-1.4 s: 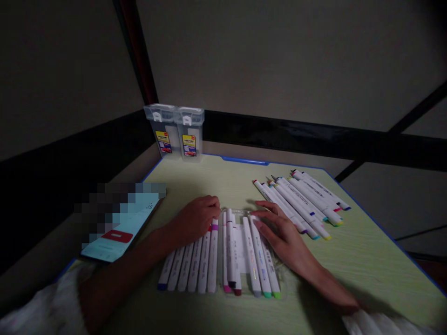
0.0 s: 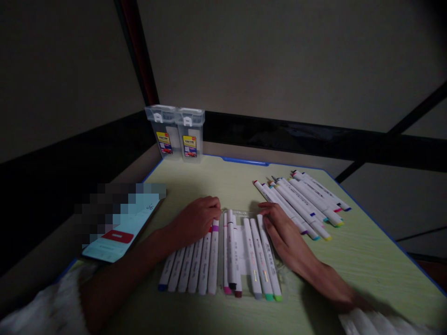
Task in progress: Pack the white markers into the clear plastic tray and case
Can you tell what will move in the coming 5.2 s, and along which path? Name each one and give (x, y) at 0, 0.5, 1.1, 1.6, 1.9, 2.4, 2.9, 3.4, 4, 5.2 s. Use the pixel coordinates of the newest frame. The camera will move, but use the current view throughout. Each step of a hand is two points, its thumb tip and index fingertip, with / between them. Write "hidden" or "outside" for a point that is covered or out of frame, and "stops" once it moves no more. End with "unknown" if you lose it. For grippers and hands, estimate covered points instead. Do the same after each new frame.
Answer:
white marker with lime cap: (269, 258) (273, 258) (277, 257) (256, 256) (250, 256) (246, 257) (245, 257) stops
right hand: (265, 219)/(258, 221) (266, 213)/(266, 217) (272, 210)/(275, 216) (264, 215)/(265, 221) (263, 219)/(253, 215) (256, 227)/(243, 215) (253, 228)/(239, 216) (260, 243)/(236, 243) (260, 240)/(239, 244) (252, 234)/(246, 225)

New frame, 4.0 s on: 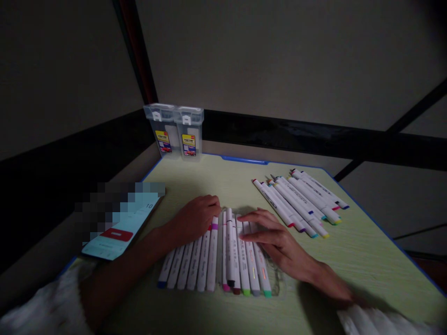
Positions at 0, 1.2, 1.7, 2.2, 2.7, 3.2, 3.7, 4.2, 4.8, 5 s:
white marker with gray cap: (251, 256) (251, 256) (258, 259) (276, 246) (269, 261) stops
right hand: (258, 237)/(237, 241) (250, 231)/(244, 223) (259, 220)/(259, 220) (275, 204)/(276, 209) (260, 218)/(262, 223) (253, 257)/(251, 204) (251, 257)/(250, 204) (249, 258)/(248, 207) (247, 252)/(244, 211) (246, 245)/(244, 211)

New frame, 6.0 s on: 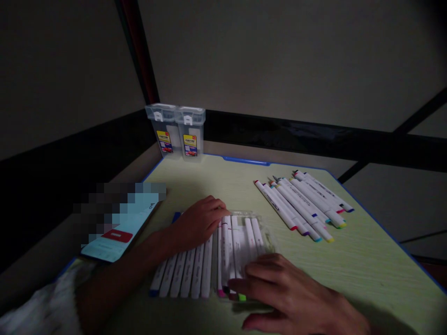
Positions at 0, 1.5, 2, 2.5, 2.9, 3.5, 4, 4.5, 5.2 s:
white marker with black cap: (226, 253) (238, 245) stops
clear plastic marker case: (214, 256) (211, 245) stops
left hand: (224, 218)/(231, 221) (220, 217)/(232, 215) (223, 220)/(236, 215) (222, 220)/(237, 215) (224, 223)/(237, 215) (224, 227)/(239, 218) stops
right hand: (246, 323)/(230, 290) (236, 289)/(236, 282) (236, 289)/(237, 285) (237, 288)/(238, 284) (239, 288)/(241, 283) (245, 289)/(242, 275) (247, 286)/(241, 273) (242, 288)/(238, 274) (238, 283)/(243, 276)

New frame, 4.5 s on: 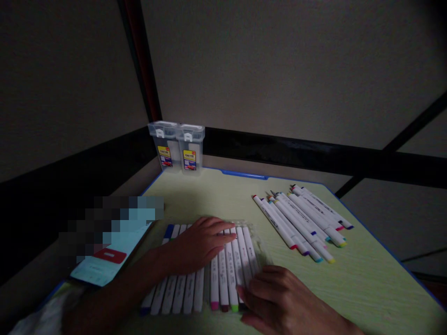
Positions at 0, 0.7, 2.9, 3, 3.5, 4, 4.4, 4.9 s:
white marker with black cap: (238, 268) (237, 267) (235, 248) stops
left hand: (221, 247)/(237, 240) (222, 245)/(238, 239) (217, 246)/(227, 238) (218, 246)/(227, 239) (220, 245)/(228, 238) (220, 246)/(229, 237) (220, 246)/(230, 237) (214, 223)/(223, 221)
right hand: (242, 318)/(237, 300) (237, 312)/(243, 303) (253, 275)/(233, 265) (249, 274)/(232, 264) (251, 283)/(231, 268) (262, 280)/(242, 257) (261, 276)/(245, 258) (238, 305)/(231, 264)

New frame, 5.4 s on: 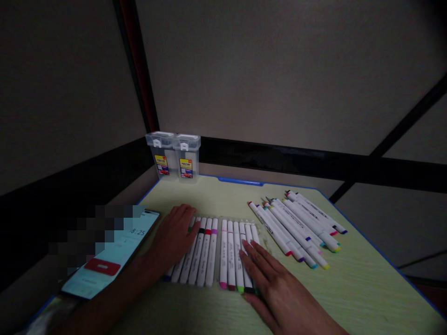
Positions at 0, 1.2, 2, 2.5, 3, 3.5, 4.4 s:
clear plastic marker case: (219, 252) (218, 253) (217, 252) (217, 251) (221, 244) (232, 243) (243, 248)
left hand: (196, 221)/(197, 214) (218, 263)/(221, 227) (193, 215)/(192, 211) (187, 206)/(186, 209) (185, 205)/(199, 187) (222, 264)/(214, 211) (240, 292)/(248, 240)
right hand: (248, 291)/(238, 255) (249, 292)/(238, 256) (247, 291)/(238, 253) (246, 292)/(239, 254) (244, 287)/(240, 248) (250, 283)/(249, 236) (275, 246)/(264, 223)

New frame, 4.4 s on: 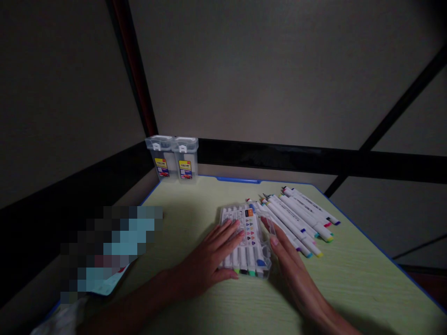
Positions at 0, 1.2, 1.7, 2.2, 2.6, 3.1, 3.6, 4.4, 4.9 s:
clear plastic marker case: (242, 241) (238, 239) (233, 233) (234, 225) (248, 258) (248, 252) (252, 255) (254, 258) (253, 259)
left hand: (240, 281)/(245, 234) (234, 277)/(243, 237) (208, 252)/(229, 225) (225, 245)/(226, 230) (233, 274)/(242, 253) (231, 274)/(235, 259) (231, 280)/(234, 251) (232, 280)/(239, 249) (232, 280)/(241, 252)
right hand: (270, 237)/(261, 217) (268, 237)/(271, 220) (275, 249)/(272, 218) (277, 234)/(272, 218) (281, 246)/(271, 223) (289, 239)/(271, 238) (289, 240)/(273, 250) (291, 246)/(274, 254) (287, 245)/(276, 255)

